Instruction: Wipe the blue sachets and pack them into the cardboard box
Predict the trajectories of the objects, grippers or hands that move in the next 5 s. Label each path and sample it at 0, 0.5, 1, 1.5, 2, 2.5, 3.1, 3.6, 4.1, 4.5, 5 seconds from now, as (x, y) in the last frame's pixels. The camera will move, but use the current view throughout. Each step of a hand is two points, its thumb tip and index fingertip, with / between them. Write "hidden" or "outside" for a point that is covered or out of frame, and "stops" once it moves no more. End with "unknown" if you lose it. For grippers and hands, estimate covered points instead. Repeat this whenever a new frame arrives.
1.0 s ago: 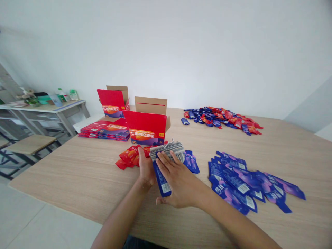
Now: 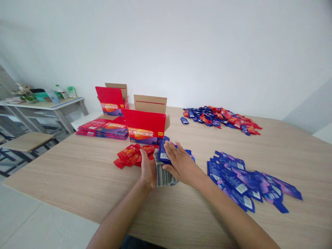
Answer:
grey striped cloth: (165, 174) (167, 176) (168, 176) (169, 175) (169, 176) (162, 170) (159, 159) (164, 165) (165, 147) (168, 151) (188, 167)
blue sachet: (165, 152) (165, 159) (167, 158) (171, 149) (170, 154) (166, 154) (164, 162) (167, 161) (158, 157) (157, 160) (161, 159)
left hand: (145, 149)/(172, 144) (144, 149)/(170, 146) (147, 149)/(173, 147) (151, 150)/(175, 149) (148, 151)/(175, 150) (144, 150)/(171, 147) (140, 149)/(167, 145) (141, 148)/(168, 145) (137, 147)/(160, 141) (140, 148)/(164, 144) (153, 154)/(173, 151)
right hand: (162, 167)/(163, 146) (163, 163)/(162, 160) (163, 159)/(167, 143) (168, 155)/(165, 148) (168, 158)/(164, 153) (170, 161)/(161, 155) (165, 175)/(159, 159) (168, 163)/(162, 156) (157, 166)/(164, 153) (156, 170)/(158, 155) (160, 166)/(162, 152)

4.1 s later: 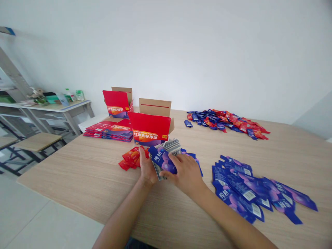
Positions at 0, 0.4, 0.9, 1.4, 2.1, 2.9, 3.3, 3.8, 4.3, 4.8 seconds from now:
grey striped cloth: (169, 150) (173, 154) (193, 171) (173, 157) (182, 160) (179, 181) (175, 178) (169, 176) (165, 166) (164, 160)
blue sachet: (163, 159) (162, 163) (166, 161) (164, 166) (166, 168) (180, 154) (179, 155) (173, 167) (168, 171) (176, 169)
left hand: (142, 149)/(165, 144) (145, 150)/(168, 146) (158, 156)/(178, 154) (146, 150)/(173, 147) (151, 153)/(177, 151) (156, 154)/(183, 155) (154, 153)/(182, 154) (152, 152)/(180, 152) (147, 151)/(174, 148) (142, 147)/(164, 143)
right hand: (162, 169)/(169, 156) (161, 173)/(163, 158) (165, 169)/(167, 155) (163, 175)/(167, 160) (163, 168)/(167, 157) (177, 154)/(179, 145) (176, 158)/(178, 151) (171, 162)/(171, 155) (158, 192)/(164, 159) (184, 181)/(174, 169)

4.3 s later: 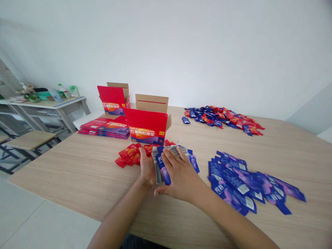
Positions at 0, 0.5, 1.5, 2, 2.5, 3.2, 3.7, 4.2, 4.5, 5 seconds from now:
grey striped cloth: (162, 163) (161, 157) (166, 160) (168, 163) (174, 173) (179, 160) (182, 159) (180, 158) (176, 155) (166, 154)
blue sachet: (164, 168) (173, 166) (197, 165) stops
blue sachet: (216, 170) (216, 170) (218, 167) (219, 167) (196, 163) (164, 167) (161, 160) (161, 152) (158, 155) (153, 167)
left hand: (143, 148)/(170, 145) (139, 145)/(161, 140) (142, 145)/(165, 139) (144, 145)/(169, 143) (157, 148)/(182, 153) (149, 149)/(171, 149) (149, 150)/(171, 149) (147, 152)/(172, 149) (142, 150)/(165, 145) (137, 146)/(159, 145)
right hand: (155, 189)/(160, 156) (180, 178)/(171, 165) (214, 162)/(215, 159) (208, 156)/(210, 153) (194, 143)/(196, 144) (159, 190)/(158, 160) (158, 175)/(158, 152) (160, 169)/(161, 152) (159, 173)/(157, 155) (154, 190)/(147, 172)

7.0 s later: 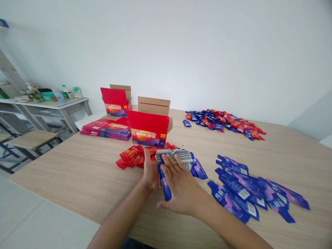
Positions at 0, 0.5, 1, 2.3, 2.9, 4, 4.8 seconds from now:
grey striped cloth: (175, 157) (169, 157) (175, 162) (173, 178) (164, 172) (164, 170) (176, 157)
blue sachet: (165, 181) (166, 184) (167, 166) (177, 147) (171, 152) (172, 157) (162, 162)
left hand: (148, 149)/(175, 149) (143, 149)/(171, 147) (150, 150)/(177, 149) (155, 153)/(180, 153) (144, 151)/(173, 148) (145, 150)/(172, 148) (144, 153)/(172, 151)
right hand: (155, 207)/(159, 165) (155, 209)/(158, 168) (156, 185)/(163, 155) (174, 153)/(174, 142) (169, 162)/(167, 151) (176, 168)/(170, 158) (161, 174)/(160, 164)

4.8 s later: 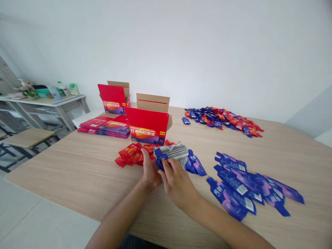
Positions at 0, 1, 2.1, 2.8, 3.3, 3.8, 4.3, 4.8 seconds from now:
grey striped cloth: (175, 154) (181, 160) (170, 154) (171, 176) (172, 177) (173, 174) (174, 171) (181, 157)
blue sachet: (162, 160) (162, 160) (164, 167) (175, 160) (177, 157) (185, 150) (187, 152) (162, 170)
left hand: (144, 151)/(172, 148) (147, 152)/(169, 148) (141, 148)/(168, 143) (155, 151)/(179, 151) (154, 152)/(179, 152) unknown
right hand: (161, 171)/(159, 161) (160, 172)/(156, 154) (161, 175)/(159, 159) (173, 154)/(171, 145) (173, 153)/(170, 146) (183, 145)/(184, 134) (183, 144)/(181, 138) (161, 172)/(156, 166)

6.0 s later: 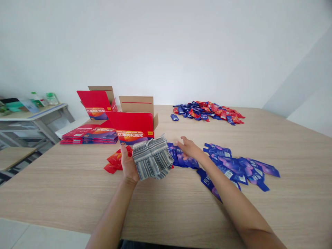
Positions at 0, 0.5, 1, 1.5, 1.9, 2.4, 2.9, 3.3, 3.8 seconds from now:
grey striped cloth: (153, 158) (159, 164) (159, 163) (164, 168) (162, 171) (161, 172) (168, 180) (174, 190) (171, 180)
blue sachet: (219, 152) (216, 150) (217, 150) (172, 144) (160, 149) (160, 156) (168, 189) (172, 172) (173, 190)
left hand: (124, 147)/(147, 139) (133, 147)/(157, 143) (135, 147)/(158, 142) (143, 148)/(169, 148) (144, 148)/(167, 147) (143, 151)/(167, 146) (153, 158)/(181, 158) (157, 159)/(186, 161) (153, 159)/(185, 160)
right hand: (176, 143)/(180, 139) (212, 146)/(214, 143) (217, 148)/(220, 146) (175, 138)/(174, 137) (162, 150)/(161, 140) (163, 158)/(160, 148) (170, 181)/(169, 165) (171, 167)/(170, 157) (168, 202)/(173, 173)

